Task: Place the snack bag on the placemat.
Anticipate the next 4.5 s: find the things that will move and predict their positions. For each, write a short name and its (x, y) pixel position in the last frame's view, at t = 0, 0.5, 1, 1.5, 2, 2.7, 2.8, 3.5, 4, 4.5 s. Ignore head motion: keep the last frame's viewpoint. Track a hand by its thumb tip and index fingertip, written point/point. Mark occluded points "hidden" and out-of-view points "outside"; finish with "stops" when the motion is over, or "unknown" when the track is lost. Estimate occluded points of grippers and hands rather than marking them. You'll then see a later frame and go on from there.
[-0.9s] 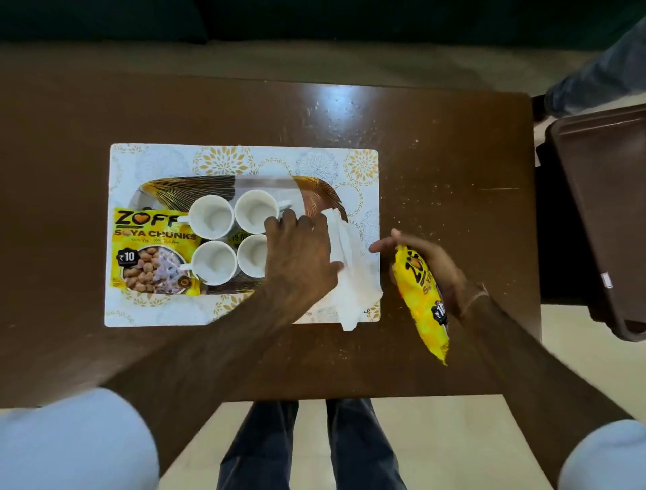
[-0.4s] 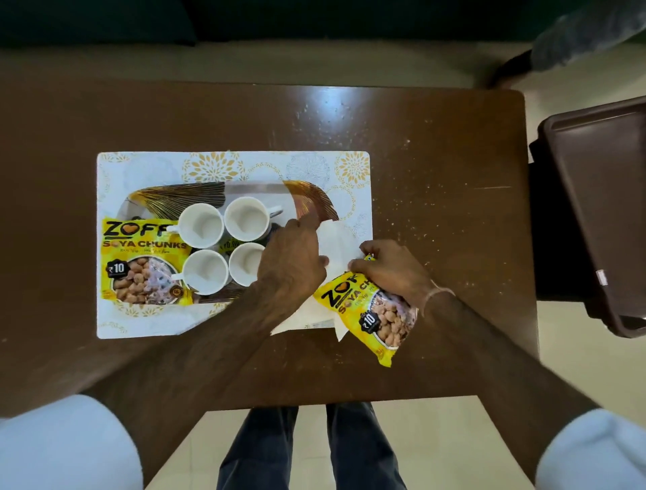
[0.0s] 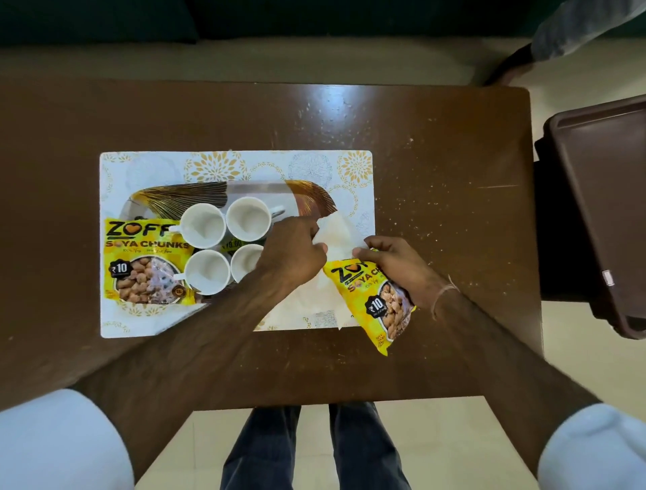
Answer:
yellow Zoff soya chunks bag: (373, 301) (366, 297) (392, 322) (356, 346) (372, 332) (342, 269) (332, 273) (323, 246) (329, 244) (318, 247)
white paper napkin: (323, 275) (307, 253) (309, 257) (304, 268) (319, 275) (300, 267) (289, 273) (282, 282) (288, 273) (279, 293)
left hand: (325, 244)/(312, 246) (303, 222)/(308, 222) (297, 227)/(313, 221) (302, 252)/(306, 236) (326, 274)/(314, 249) (297, 298)/(296, 298) (298, 294)/(298, 291) (286, 294)/(288, 303) (284, 282)/(287, 295) (259, 287)/(263, 311)
right hand: (351, 254)/(350, 258) (340, 252)/(334, 246) (351, 266)/(338, 239) (319, 280)/(312, 244) (339, 274)/(323, 268) (328, 231)/(336, 224) (325, 227)/(335, 218) (339, 193)/(355, 197) (333, 215)/(356, 203) (303, 250)/(311, 222)

